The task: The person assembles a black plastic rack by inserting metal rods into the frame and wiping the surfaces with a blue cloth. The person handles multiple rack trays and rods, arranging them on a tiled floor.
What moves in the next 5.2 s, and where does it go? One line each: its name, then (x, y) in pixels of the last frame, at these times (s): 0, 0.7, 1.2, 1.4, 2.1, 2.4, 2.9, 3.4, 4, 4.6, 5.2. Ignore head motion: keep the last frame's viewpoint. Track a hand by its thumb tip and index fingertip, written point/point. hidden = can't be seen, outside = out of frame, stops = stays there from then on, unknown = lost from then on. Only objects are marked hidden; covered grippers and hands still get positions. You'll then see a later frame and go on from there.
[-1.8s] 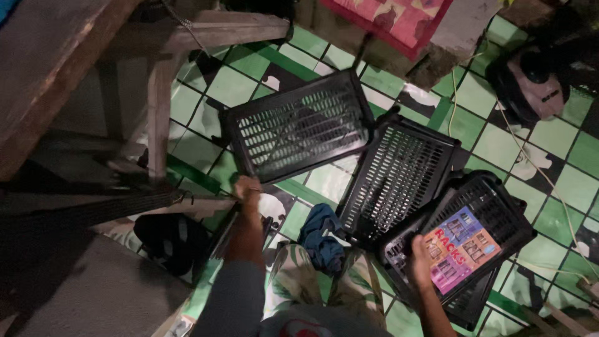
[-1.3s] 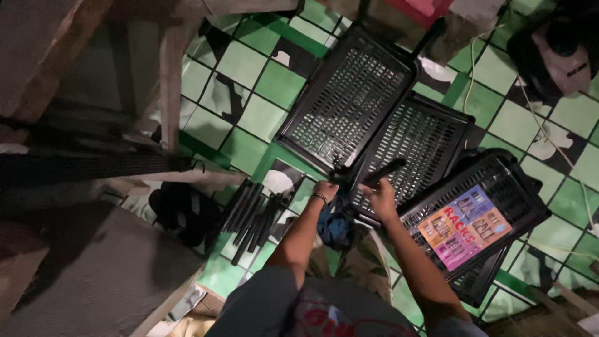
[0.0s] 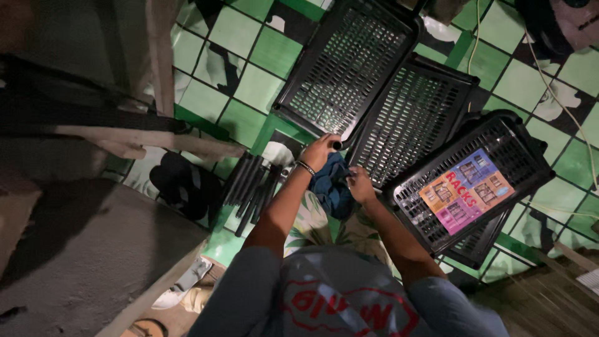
blue cloth: (332, 185) (332, 185) (332, 185) (331, 187) (346, 194) (333, 187) (335, 181) (332, 178) (332, 179) (327, 174) (320, 164)
black rod: hidden (274, 190) (274, 190) (273, 192) (301, 118) (320, 101) (314, 101) (313, 104) (314, 102) (298, 106) (302, 105)
black rod: (353, 173) (347, 185) (351, 196) hidden hidden hidden hidden hidden hidden hidden hidden
left hand: (333, 150)/(336, 139) (319, 161)/(313, 143) (277, 219)/(279, 208) (278, 221)/(276, 214) (324, 161)/(319, 149) (342, 140)/(339, 133) (339, 134)/(335, 132) (340, 136)/(333, 132) (341, 137)/(334, 133) (318, 139)/(317, 130) (315, 132)/(319, 118)
right hand: (345, 175)/(348, 164) (340, 187)/(341, 177) (339, 206)/(344, 196) (343, 216)/(351, 204) (386, 184)/(373, 185) (355, 163)/(353, 157) (354, 158)/(353, 152) (333, 137)/(334, 127) (327, 134)/(329, 127) (339, 182)/(346, 164) (331, 142)/(334, 131)

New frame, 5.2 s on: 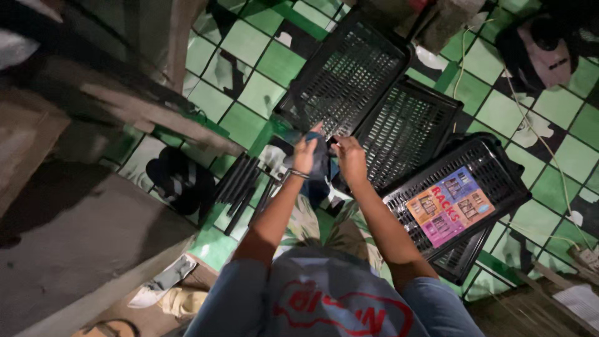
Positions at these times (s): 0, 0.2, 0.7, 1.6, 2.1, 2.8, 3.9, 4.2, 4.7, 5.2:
blue cloth: (316, 168) (323, 160) (318, 165) (306, 170) (309, 180) (300, 178) (329, 173) (350, 186) (339, 199) (346, 188)
black rod: (305, 114) (325, 98) (325, 114) (329, 168) (350, 145) (347, 187) (349, 187) (376, 177) (361, 191) (389, 190)
left hand: (317, 137)/(321, 126) (330, 124)/(337, 115) (328, 130)/(332, 125) (323, 207)/(329, 193) (300, 202)/(306, 189) (283, 170)/(281, 147) (338, 170)/(333, 149) (353, 200)/(364, 184) (356, 203)/(355, 197) (342, 191)/(346, 186)
right hand: (331, 145)/(335, 136) (333, 144)/(337, 136) (330, 142)/(336, 134) (322, 178)/(327, 174) (347, 158)/(359, 146) (349, 210)/(346, 202) (363, 200)/(353, 198) (369, 197)/(368, 187) (361, 197)/(370, 198) (420, 180)/(426, 184)

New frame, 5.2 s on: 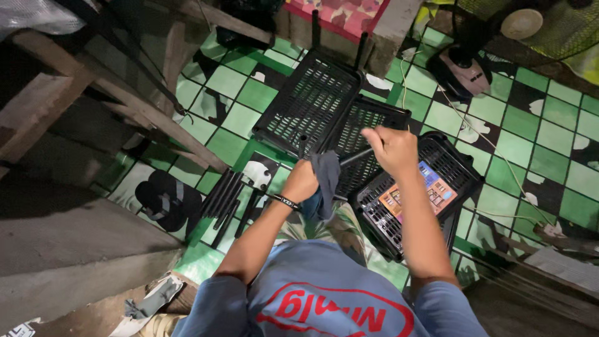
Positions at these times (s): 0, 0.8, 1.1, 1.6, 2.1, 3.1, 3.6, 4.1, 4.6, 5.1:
blue cloth: (324, 183) (311, 169) (323, 176) (321, 185) (319, 204) (311, 202) stops
black rod: (354, 157) (327, 167) (330, 133) (338, 155) (340, 158) (262, 136) (248, 125) (245, 124) (249, 125) (252, 118)
left hand: (318, 171)/(321, 169) (312, 147)/(310, 137) (328, 166)/(328, 151) (329, 173)/(327, 167) (319, 188)/(323, 180) (267, 135)/(263, 127) (255, 127)/(251, 119) (254, 125)/(251, 118) (256, 129)/(254, 121) (252, 117)/(229, 106)
right hand: (368, 128)/(376, 138) (332, 172)/(322, 196) (329, 177)/(315, 177) (351, 142)/(346, 135) (345, 140)/(349, 136) (278, 138)/(283, 117) (298, 148)/(301, 141) (298, 145)/(300, 139) (298, 144)/(299, 137) (296, 146)/(303, 130)

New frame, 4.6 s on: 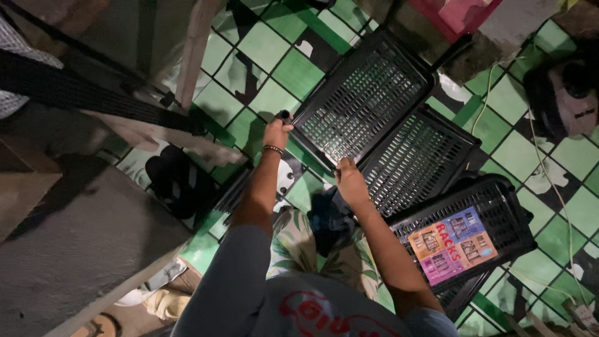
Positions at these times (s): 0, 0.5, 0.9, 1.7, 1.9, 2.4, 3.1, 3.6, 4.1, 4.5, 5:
black rod: (284, 118) (289, 118) (289, 118) (289, 118) (289, 118) (287, 121) (295, 124) (311, 147) stops
black rod: hidden hidden (273, 211) (291, 174) (317, 141) (306, 126) (298, 134) (364, 244) outside outside outside
left hand: (290, 127)/(290, 118) (289, 124)/(261, 104) (277, 225)/(279, 218) (287, 195)/(293, 192) (278, 157)/(286, 147) (295, 143)/(297, 113) (290, 146)/(292, 132) (324, 208)/(326, 193) (385, 247)/(387, 223) (389, 249)/(388, 226) (346, 232)/(341, 220)
right hand: (336, 171)/(340, 164) (333, 173)/(348, 156) (349, 221)/(363, 200) (320, 183)/(324, 180) (326, 170)/(333, 160) (310, 156)/(325, 153) (307, 164)/(320, 161) (414, 263)/(424, 259) outside (429, 319)/(425, 322) (430, 310)/(421, 306)

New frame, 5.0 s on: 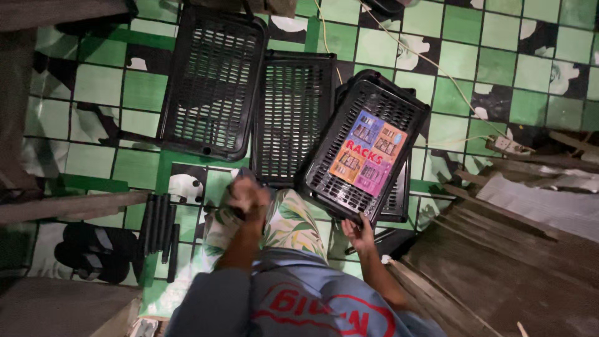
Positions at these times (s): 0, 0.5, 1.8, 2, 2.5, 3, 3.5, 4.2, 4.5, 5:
black plastic tray with RACKS label: (367, 148) (371, 150) (324, 116) (339, 130) (323, 124) (340, 134) (320, 99) (304, 103) (332, 110) (332, 136)
blue cloth: (243, 192) (275, 183) (315, 192) (309, 154) (270, 98) (302, 154) (318, 190) (371, 176) (331, 210) (313, 89)
left hand: (267, 193)/(259, 186) (277, 182)/(278, 171) (285, 170)/(276, 136) (282, 171)/(273, 144) (283, 169)/(275, 139) (272, 164)/(285, 141) (259, 132)/(273, 113) (248, 130)/(263, 115) (277, 142)/(287, 128) (286, 165)/(290, 158)
right hand: (362, 207)/(356, 209) (377, 213)/(376, 208) (334, 185)/(354, 156) (325, 121)/(353, 86) (264, 109)/(254, 68) (307, 183)/(293, 154) (340, 221)/(322, 210) (375, 178)/(370, 160) (334, 189)/(322, 173) (295, 112)/(315, 80)

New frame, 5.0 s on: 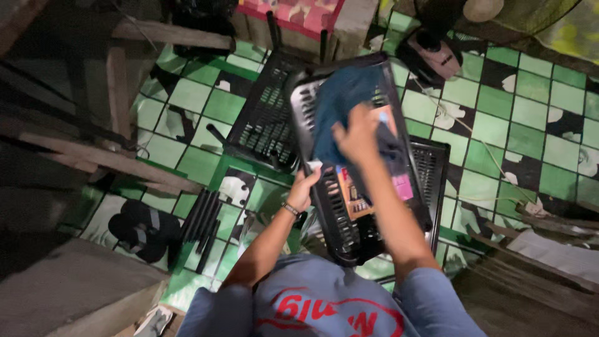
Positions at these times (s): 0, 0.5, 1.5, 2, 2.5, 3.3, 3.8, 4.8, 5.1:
black plastic tray with RACKS label: (360, 157) (345, 162) (315, 108) (325, 104) (318, 107) (302, 80) (314, 94) (234, 52) (246, 20)
blue cloth: (351, 112) (371, 104) (409, 165) (331, 206) (341, 205) (369, 240) stops
left hand: (318, 171)/(322, 167) (318, 191)/(321, 164) (288, 162)/(283, 132) (296, 162)/(291, 132) (295, 169)/(285, 136) (296, 136)/(276, 113) (305, 174)/(303, 160) (185, 106)/(182, 91) (185, 28)/(190, 18)
right hand: (334, 126)/(354, 105) (372, 98)/(392, 85) (419, 154)/(426, 155) (338, 213)/(341, 189) (360, 207)/(351, 195) (360, 227)/(371, 199) (368, 142)/(362, 132) (291, 89)/(290, 82) (331, 49)/(329, 54)

